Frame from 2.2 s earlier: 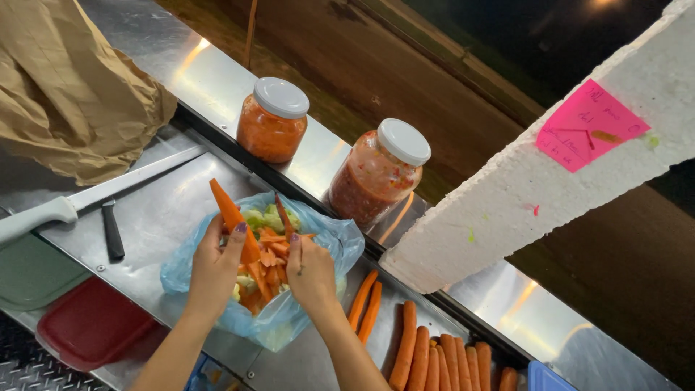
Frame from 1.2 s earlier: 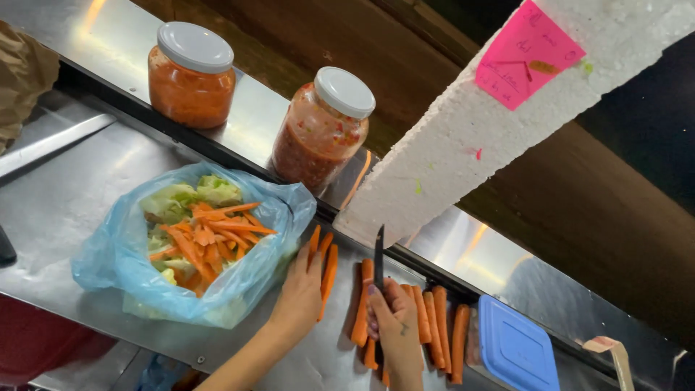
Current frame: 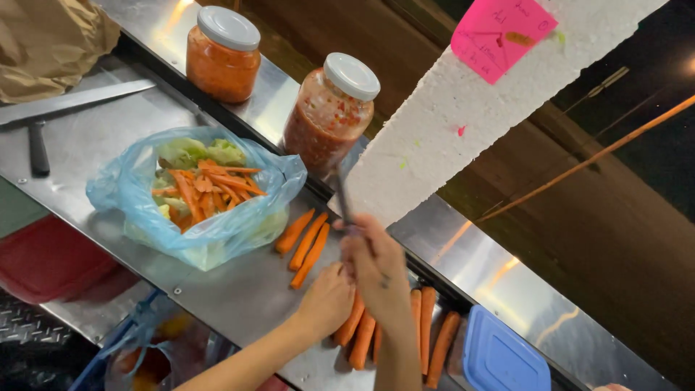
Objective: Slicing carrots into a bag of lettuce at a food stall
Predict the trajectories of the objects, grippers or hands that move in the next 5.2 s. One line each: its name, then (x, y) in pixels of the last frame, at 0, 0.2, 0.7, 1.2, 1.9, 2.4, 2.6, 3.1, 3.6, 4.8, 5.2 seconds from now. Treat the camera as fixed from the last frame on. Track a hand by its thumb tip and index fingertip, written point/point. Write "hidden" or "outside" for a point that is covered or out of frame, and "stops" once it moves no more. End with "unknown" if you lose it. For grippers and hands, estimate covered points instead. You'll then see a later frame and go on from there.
black-handled paring knife: (345, 212) (414, 262) (277, 220) (222, 173) (209, 154) (208, 150) (206, 154) (208, 158) (210, 157) (174, 181) (240, 189)
long carrot: (349, 320) (351, 273) (193, 247) (181, 232) (202, 196) (202, 187) (202, 187) (203, 184) (201, 171) (198, 168) (182, 169)
left hand: (350, 284)/(354, 286) (357, 287)/(355, 250) (194, 222)/(219, 198) (175, 204)/(199, 187) (199, 165)/(214, 160) (204, 157)/(220, 157) (208, 156)/(231, 154) (217, 147)/(242, 148) (221, 140)/(239, 140) (202, 139)/(216, 140) (183, 139)/(201, 134)
right hand: (354, 233)/(336, 228) (412, 266)/(415, 236) (280, 221)/(262, 217) (188, 196)/(235, 200) (185, 175)/(224, 193) (178, 175)/(221, 189) (172, 187)/(216, 193) (174, 188)/(217, 199) (170, 197)/(220, 192) (174, 191)/(201, 205) (239, 171)/(241, 155)

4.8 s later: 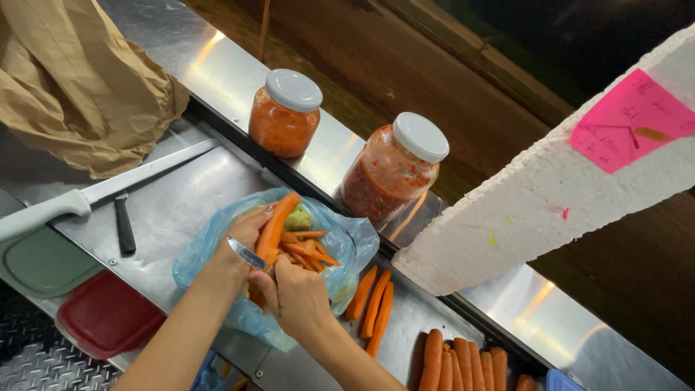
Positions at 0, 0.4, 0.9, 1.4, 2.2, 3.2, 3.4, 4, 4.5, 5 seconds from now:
black-handled paring knife: (254, 260) (313, 260) (307, 230) (307, 226) (313, 217) (294, 226) (284, 231) (255, 250) (296, 263) (304, 234)
long carrot: (270, 238) (257, 242) (244, 267) (249, 277) (260, 268) (277, 248) (275, 247) (272, 233) (253, 239) (238, 263)
left hand: (273, 207)/(286, 207) (258, 212)/(272, 202) (251, 233)/(265, 222) (268, 248)/(285, 241) (276, 237)/(290, 229) (296, 221)/(309, 217) (298, 218)/(311, 215) (278, 206)/(291, 197) (257, 207)/(272, 202) (250, 233)/(265, 222)
right hand: (257, 274)/(278, 281) (314, 244)/(311, 222) (309, 246)/(306, 234) (281, 257)/(318, 255) (279, 244)/(317, 247) (268, 251)/(298, 257) (256, 269)/(289, 265) (246, 271)/(273, 295) (300, 247)/(273, 261) (299, 244)/(306, 269)

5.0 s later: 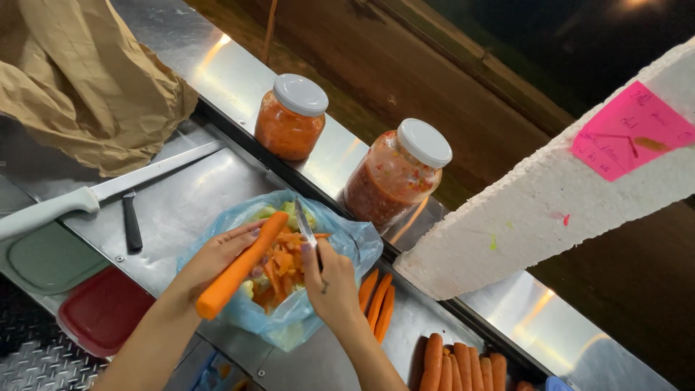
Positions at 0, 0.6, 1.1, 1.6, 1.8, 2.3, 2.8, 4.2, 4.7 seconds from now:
black-handled paring knife: (309, 236) (300, 225) (284, 231) (259, 252) (254, 262) (315, 218) (317, 219) (252, 257) (311, 268)
long carrot: (243, 264) (250, 271) (267, 259) (277, 238) (273, 236) (251, 248) (258, 265) (275, 228) (258, 243)
left hand: (255, 234)/(270, 223) (271, 242)/(288, 233) (289, 229)/(306, 220) (286, 214)/(301, 201) (277, 213)/(287, 200) (265, 222)/(271, 211) (277, 236)/(297, 224) (280, 203)/(284, 208) (265, 218)/(270, 203)
right hand: (304, 246)/(311, 271) (279, 246)/(310, 257) (261, 265)/(294, 268) (242, 279)/(272, 294) (250, 277)/(261, 301) (311, 224)/(309, 233) (289, 246)/(325, 243) (253, 273)/(266, 299) (309, 236)/(291, 231)

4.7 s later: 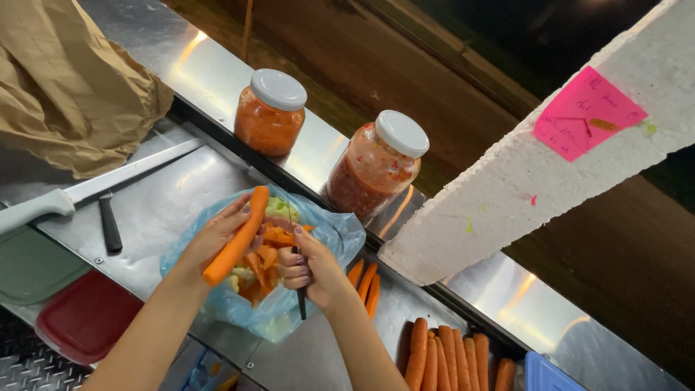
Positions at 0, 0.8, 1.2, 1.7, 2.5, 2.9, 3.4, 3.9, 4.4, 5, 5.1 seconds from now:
black-handled paring knife: (296, 258) (291, 217) (299, 210) (287, 218) (250, 236) (282, 246) (296, 213) (288, 209) (272, 221) (252, 242) (247, 249)
long carrot: (242, 237) (249, 259) (256, 257) (263, 254) (267, 227) (249, 224) (240, 250) (243, 254) (251, 252) (260, 246) (258, 242)
left hand: (249, 212)/(253, 197) (269, 233)/(286, 216) (275, 230)/(287, 216) (283, 226)/(290, 213) (276, 202)/(283, 186) (255, 198)/(261, 188) (261, 216)/(276, 207) (267, 224)/(286, 216) (280, 215)/(294, 211) (276, 209)/(283, 212) (273, 202)/(280, 210)
right hand: (293, 227)/(275, 223) (276, 239)/(300, 247) (275, 240)/(304, 241) (267, 245)/(288, 259) (235, 267)/(263, 280) (284, 249)/(277, 281) (275, 224)/(298, 243) (270, 235)/(297, 242) (251, 254)/(280, 258) (224, 287)/(271, 284) (229, 286)/(271, 293)

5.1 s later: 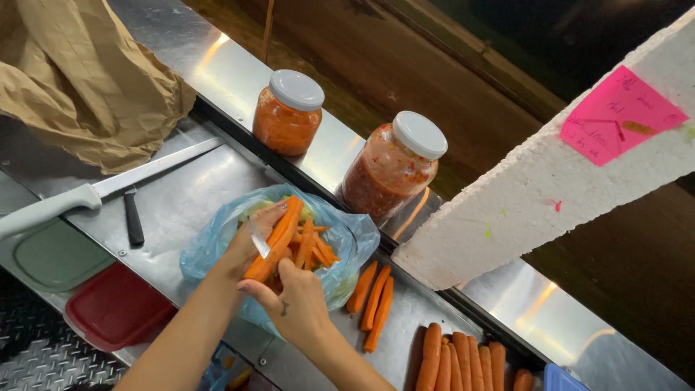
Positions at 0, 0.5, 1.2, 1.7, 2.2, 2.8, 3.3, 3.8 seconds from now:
black-handled paring knife: (263, 248) (296, 231) (275, 235) (267, 236) (306, 267) (315, 212) (329, 214) (322, 204)
long carrot: (274, 241) (277, 223) (288, 221) (277, 208) (256, 212) (264, 262) (271, 262) (269, 255)
left hand: (289, 201)/(296, 209) (277, 208)/(282, 218) (287, 208)/(305, 210) (274, 201)/(281, 206) (262, 195)/(268, 194) (273, 240)/(292, 243) (280, 246)/(304, 227) (281, 233)/(306, 219)
right hand: (244, 284)/(285, 292) (266, 258)/(299, 203) (256, 266)/(289, 274) (270, 250)/(284, 286) (310, 242)/(289, 262) (291, 227)/(325, 241) (300, 238)/(336, 245) (303, 226)/(328, 243)

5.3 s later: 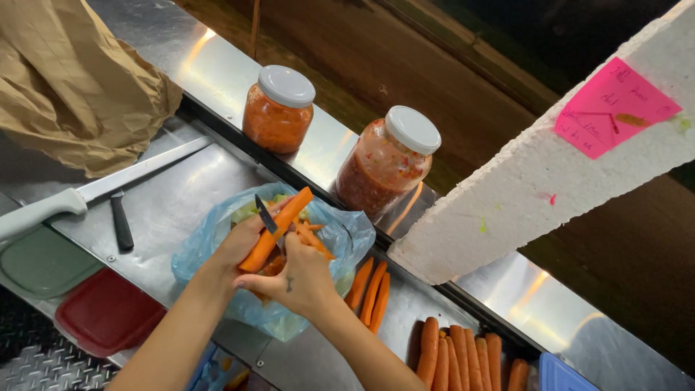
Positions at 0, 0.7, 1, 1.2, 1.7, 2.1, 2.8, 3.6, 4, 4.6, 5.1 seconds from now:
black-handled paring knife: (270, 224) (267, 241) (303, 243) (313, 202) (297, 201) (275, 217) (245, 265) (303, 285) (378, 309) outside (482, 352)
long carrot: (274, 230) (263, 215) (258, 227) (264, 228) (266, 235) (273, 232) (268, 229) (258, 228) (323, 284) (392, 294) (396, 307)
thick unpeeled carrot: (428, 353) (428, 353) (428, 353) (428, 353) (428, 353) (428, 353) (428, 353) (428, 353) (428, 353) (428, 353) (411, 364)
left hand: (282, 214)/(300, 196) (256, 193)/(265, 185) (258, 204)/(272, 202) (263, 207)/(278, 202) (272, 214)/(284, 208) (279, 212)/(292, 213) (268, 204)/(275, 211) (261, 215)/(253, 193) (337, 294)/(323, 244) (422, 328)/(413, 308) (409, 347)/(410, 351)
right hand: (234, 285)/(281, 261) (271, 253)/(276, 288) (305, 231)/(295, 225) (318, 210)/(309, 234) (268, 215)/(298, 234) (245, 254)/(287, 253) (243, 280)/(269, 295) (299, 245)/(281, 233) (379, 321)/(369, 286) outside (472, 364)/(478, 348)

